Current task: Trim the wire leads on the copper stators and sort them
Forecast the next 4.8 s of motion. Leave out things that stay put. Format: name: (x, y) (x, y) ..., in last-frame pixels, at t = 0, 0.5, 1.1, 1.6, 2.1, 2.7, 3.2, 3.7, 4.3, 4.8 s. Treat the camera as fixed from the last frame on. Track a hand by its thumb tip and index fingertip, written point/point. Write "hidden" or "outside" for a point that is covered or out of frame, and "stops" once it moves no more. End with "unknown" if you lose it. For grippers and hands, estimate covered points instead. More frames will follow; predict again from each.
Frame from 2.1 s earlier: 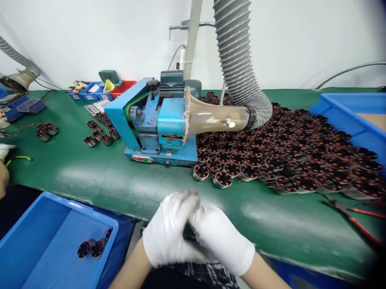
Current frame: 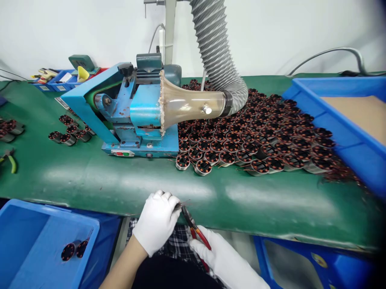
red-handled cutting pliers: (194, 230) (194, 229) (195, 229) (207, 207) (279, 193) (192, 227) (186, 224) (185, 223) (303, 203) (295, 197)
copper-wound stator: (175, 208) (175, 208) (175, 208) (144, 190) (156, 194) (167, 202) (167, 202) (166, 203) (153, 196) (146, 178)
left hand: (178, 207)/(178, 207) (177, 208)/(177, 209) (176, 209)/(177, 209) (143, 196)/(138, 174) (169, 222)/(178, 209) (169, 201)/(170, 203) (169, 201)/(169, 203) (168, 202)/(168, 203) (155, 192)/(155, 193) (154, 213)/(160, 205)
right hand: (190, 239)/(188, 239) (189, 236)/(185, 232) (183, 225)/(188, 239) (205, 197)/(196, 190) (261, 189)/(258, 189) (184, 235)/(182, 234) (182, 231)/(182, 238) (179, 227)/(178, 236) (302, 196)/(298, 189) unknown

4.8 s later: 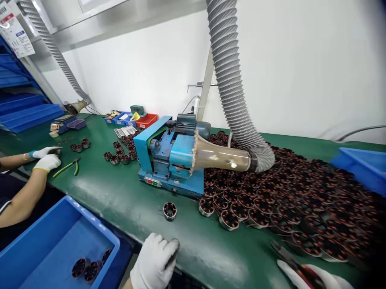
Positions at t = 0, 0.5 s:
copper-wound stator: (169, 211) (200, 232)
left hand: (172, 253)/(179, 246) (198, 243)/(202, 234)

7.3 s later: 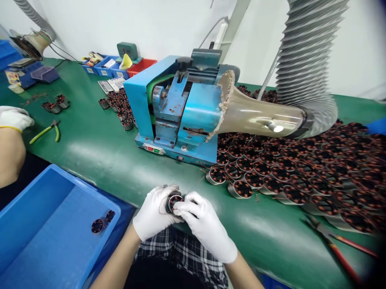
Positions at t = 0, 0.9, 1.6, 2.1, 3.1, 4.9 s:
copper-wound stator: (175, 204) (176, 206) (176, 206) (198, 220) (188, 208) (190, 242)
left hand: (181, 214)/(180, 192) (182, 219)/(179, 198) (183, 217)/(179, 199) (211, 246)/(210, 191) (189, 215)/(193, 202) (183, 236)/(195, 221)
right hand: (179, 211)/(174, 210) (191, 211)/(186, 211) (194, 206)/(194, 217) (189, 207)/(186, 194) (197, 211)/(190, 208) (211, 230)/(218, 251)

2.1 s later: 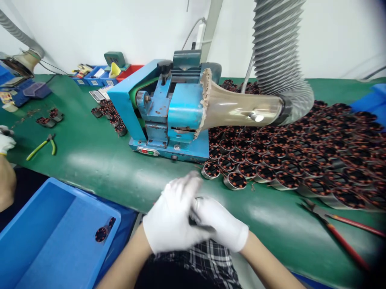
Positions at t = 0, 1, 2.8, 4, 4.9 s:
copper-wound stator: (194, 215) (185, 205) (186, 237) (179, 202) (179, 205)
left hand: (208, 239)/(201, 185) (187, 213)/(190, 199) (180, 233)/(188, 216) (180, 219)/(168, 186) (186, 219)/(182, 187)
right hand: (185, 205)/(181, 191) (194, 207)/(188, 205) (203, 222)/(212, 243) (183, 207)/(184, 194) (191, 208)/(190, 195)

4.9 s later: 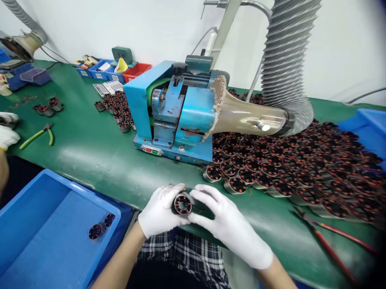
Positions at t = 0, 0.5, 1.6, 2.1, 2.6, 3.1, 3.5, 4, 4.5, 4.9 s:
copper-wound stator: (182, 205) (182, 206) (182, 208) (182, 209) (194, 227) (198, 225) (194, 236) (187, 223) (179, 206) (178, 204)
left hand: (188, 219)/(186, 188) (188, 221)/(186, 197) (187, 223)/(184, 202) (188, 228)/(187, 197) (192, 246)/(205, 240) (187, 237)/(198, 222) (198, 251)/(205, 238) (179, 218)/(187, 205) (182, 214)/(183, 195) (184, 218)/(182, 194)
right hand: (194, 209)/(193, 196) (209, 176)/(204, 180) (193, 205)/(202, 219) (196, 219)/(191, 200) (212, 226)/(211, 241) (222, 232)/(216, 243) (218, 235)/(224, 253) (198, 218)/(201, 232) (214, 209)/(208, 216) (193, 204)/(187, 202)

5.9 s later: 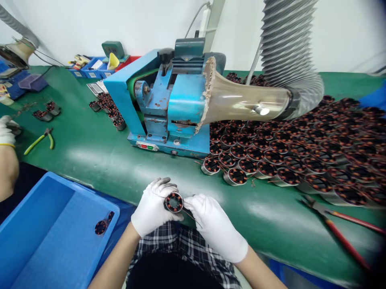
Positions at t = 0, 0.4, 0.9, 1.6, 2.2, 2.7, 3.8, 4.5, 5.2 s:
red-handled cutting pliers: (333, 221) (333, 221) (333, 221) (333, 221) (333, 221) (333, 221) (333, 221) (233, 251) (223, 241)
copper-wound stator: (174, 203) (180, 215) (185, 228) (182, 216) (178, 204) (177, 202) (189, 204) (200, 214) (201, 214)
left hand: (181, 218)/(180, 194) (179, 232)/(187, 226) (179, 229)/(182, 209) (178, 227)/(185, 216) (180, 209)/(181, 195) (210, 271)/(207, 220) (194, 213)/(197, 204) (207, 217)/(202, 215) (202, 217)/(201, 215)
right hand: (191, 207)/(182, 206) (201, 213)/(208, 231) (209, 227)/(223, 249) (202, 218)/(206, 233) (211, 206)/(206, 212) (203, 219)/(187, 204) (305, 213)/(322, 199) (221, 255)/(222, 259) (211, 230)/(212, 240)

